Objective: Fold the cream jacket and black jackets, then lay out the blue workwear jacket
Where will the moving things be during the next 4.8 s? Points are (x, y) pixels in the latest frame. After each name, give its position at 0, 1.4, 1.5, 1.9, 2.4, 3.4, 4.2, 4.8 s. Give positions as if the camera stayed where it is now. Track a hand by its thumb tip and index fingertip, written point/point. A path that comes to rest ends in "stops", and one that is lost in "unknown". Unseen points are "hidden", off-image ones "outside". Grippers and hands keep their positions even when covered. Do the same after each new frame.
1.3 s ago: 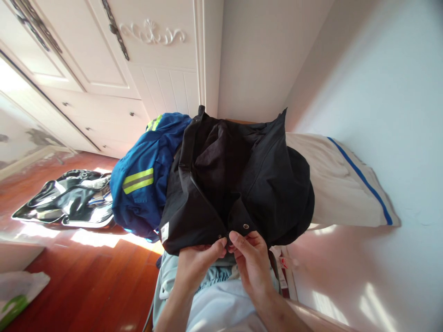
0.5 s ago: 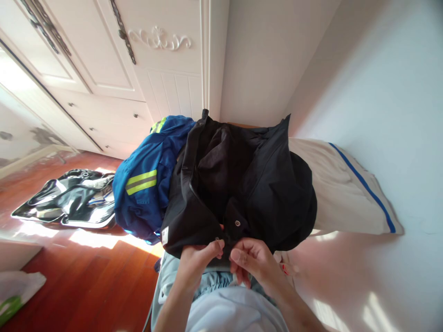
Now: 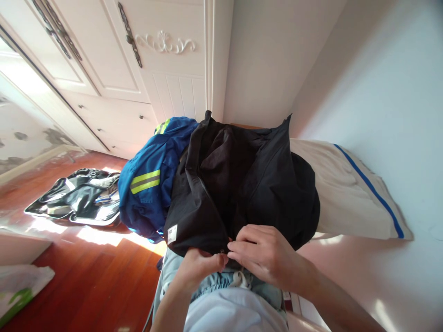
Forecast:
left hand: (227, 256)/(222, 264) (224, 236)/(221, 254) (223, 233)/(223, 251) (221, 234)/(225, 235) (221, 207)/(221, 220) (209, 218)/(214, 224) (211, 217)/(216, 234) (210, 219)/(213, 237)
right hand: (232, 252)/(229, 251) (218, 223)/(222, 230) (221, 221)/(224, 229) (221, 222)/(225, 231) (219, 197)/(224, 204) (214, 214)/(216, 221) (216, 221)/(216, 223) (221, 226)/(214, 227)

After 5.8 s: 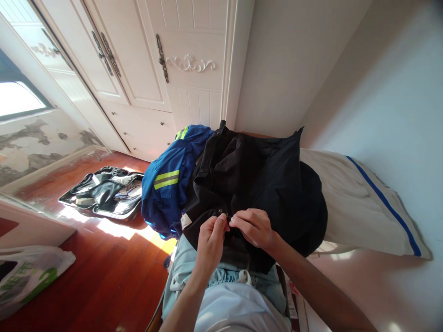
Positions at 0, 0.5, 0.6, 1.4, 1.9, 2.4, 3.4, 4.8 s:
left hand: (226, 213)/(225, 231) (230, 218)/(224, 238) (231, 220)/(223, 239) (227, 218)/(229, 228) (229, 219)/(233, 229) (232, 220)/(235, 230) (232, 224)/(234, 239) (234, 227)/(234, 242)
right hand: (236, 225)/(229, 223) (234, 222)/(230, 218) (234, 220)/(231, 217) (234, 219)/(230, 218) (234, 223)/(227, 220) (239, 221)/(228, 213) (238, 230)/(230, 225) (236, 222)/(232, 215)

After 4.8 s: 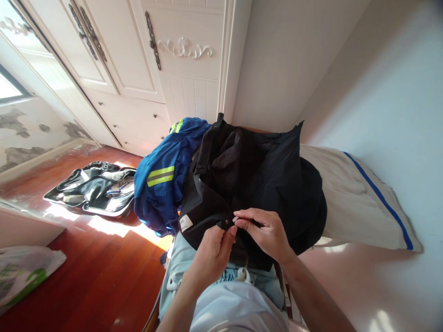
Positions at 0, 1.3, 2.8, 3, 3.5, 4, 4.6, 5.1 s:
black zip-up jacket: (253, 189) (253, 186) (249, 193) (250, 195) (249, 196) (248, 198) (251, 197) (252, 198)
left hand: (234, 227)/(234, 242) (241, 218)/(235, 207) (242, 204)/(236, 212) (251, 182)/(241, 183) (244, 176)/(245, 185) (242, 174)/(244, 179) (244, 179)/(245, 188) (244, 182)/(245, 190)
right hand: (237, 222)/(232, 215) (241, 193)/(241, 191) (246, 155)/(244, 156) (248, 161)/(245, 161) (244, 162)/(245, 161) (247, 168)/(243, 169) (246, 157)/(244, 155) (246, 160)/(243, 157)

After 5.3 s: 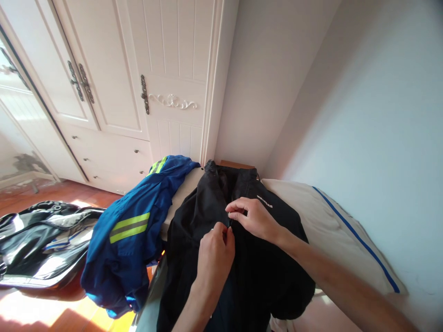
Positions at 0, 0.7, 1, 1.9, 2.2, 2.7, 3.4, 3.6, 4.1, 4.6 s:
black zip-up jacket: (239, 253) (239, 247) (240, 247) (244, 245) (230, 246) (232, 256) (242, 247) (245, 245) (248, 236) (244, 228)
left hand: (228, 229)/(229, 240) (238, 246)/(240, 259) (229, 239)/(228, 251) (241, 240)/(236, 253) unknown
right hand: (230, 209)/(225, 208) (235, 201)/(232, 200) (231, 205)/(227, 203) (235, 195)/(231, 194) (233, 197)/(229, 196) (234, 200)/(231, 200) (237, 190)/(237, 187) (237, 182)/(237, 180) (239, 162)/(238, 161) (240, 160)/(240, 160)

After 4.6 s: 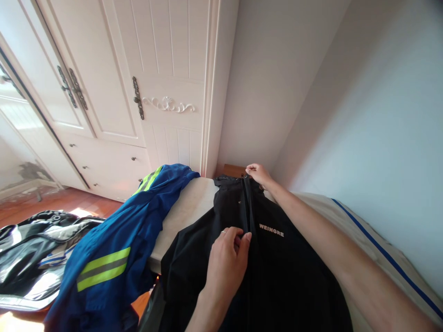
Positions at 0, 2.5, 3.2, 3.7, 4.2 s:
black zip-up jacket: (253, 266) (261, 252) (269, 257) (260, 254) (257, 254)
left hand: (246, 232)/(245, 235) (230, 155)/(220, 155) (219, 176)/(205, 165) (220, 169)/(209, 165) (212, 158)/(217, 163)
right hand: (246, 170)/(245, 170) (317, 162)/(321, 160) unknown

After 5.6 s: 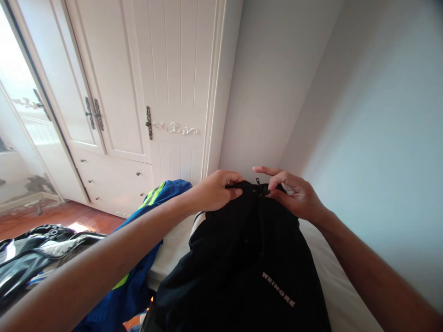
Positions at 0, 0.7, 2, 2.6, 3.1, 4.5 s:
black zip-up jacket: (246, 266) (244, 268) (248, 273) (250, 270) (238, 265) (231, 283)
left hand: (246, 195)/(248, 194) (243, 191)/(247, 190) (260, 204)/(272, 213) (265, 205)/(265, 206) (235, 206)/(224, 180) (223, 221)/(225, 220)
right hand: (266, 191)/(269, 194) (279, 195)/(280, 195) (271, 196)/(272, 200) (267, 196)/(270, 194) (253, 184)/(258, 177) (246, 238)/(250, 223)

